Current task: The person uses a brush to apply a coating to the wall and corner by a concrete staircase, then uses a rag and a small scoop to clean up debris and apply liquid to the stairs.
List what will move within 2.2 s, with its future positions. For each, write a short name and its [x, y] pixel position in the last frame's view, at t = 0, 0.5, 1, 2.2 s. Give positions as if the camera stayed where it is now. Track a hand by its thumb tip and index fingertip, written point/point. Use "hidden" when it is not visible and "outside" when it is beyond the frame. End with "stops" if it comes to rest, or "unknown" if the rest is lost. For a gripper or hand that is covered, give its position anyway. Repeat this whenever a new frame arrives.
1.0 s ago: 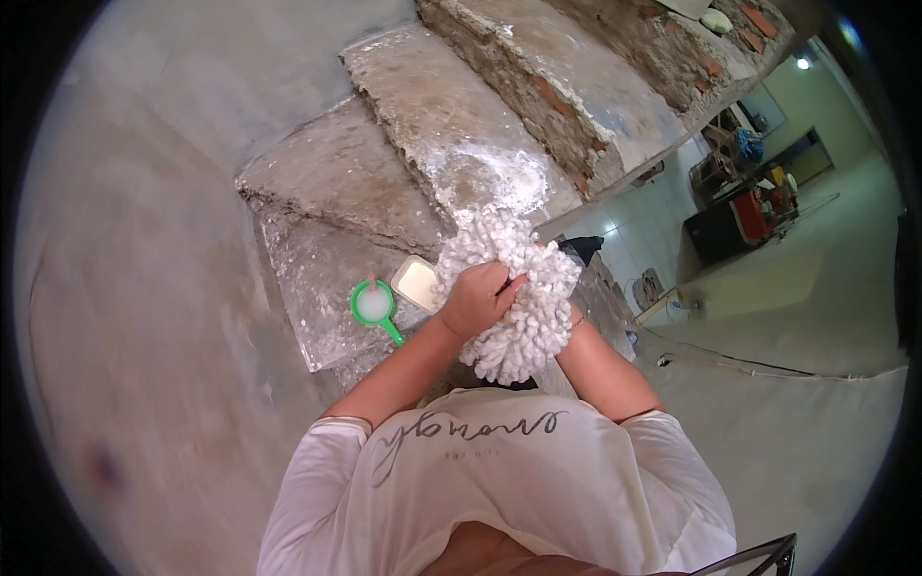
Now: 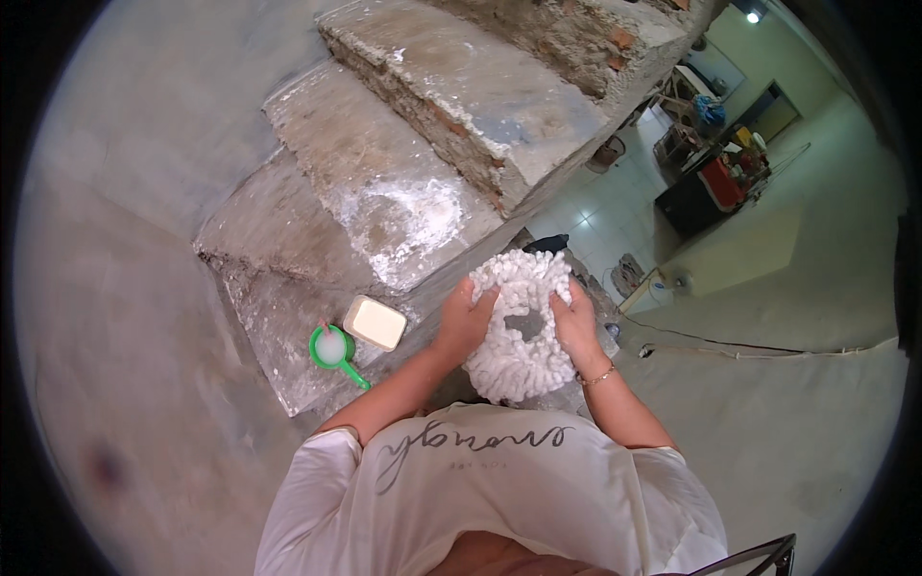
white fluffy mop head: [521, 325] [554, 235] [544, 131] [531, 133]
left hand: [491, 286]/[484, 277] [511, 200]/[508, 190] [546, 100]/[536, 68] [534, 120]/[533, 91]
right hand: [551, 291]/[551, 276] [615, 205]/[620, 204] [552, 131]/[562, 108] [570, 340]/[574, 341]

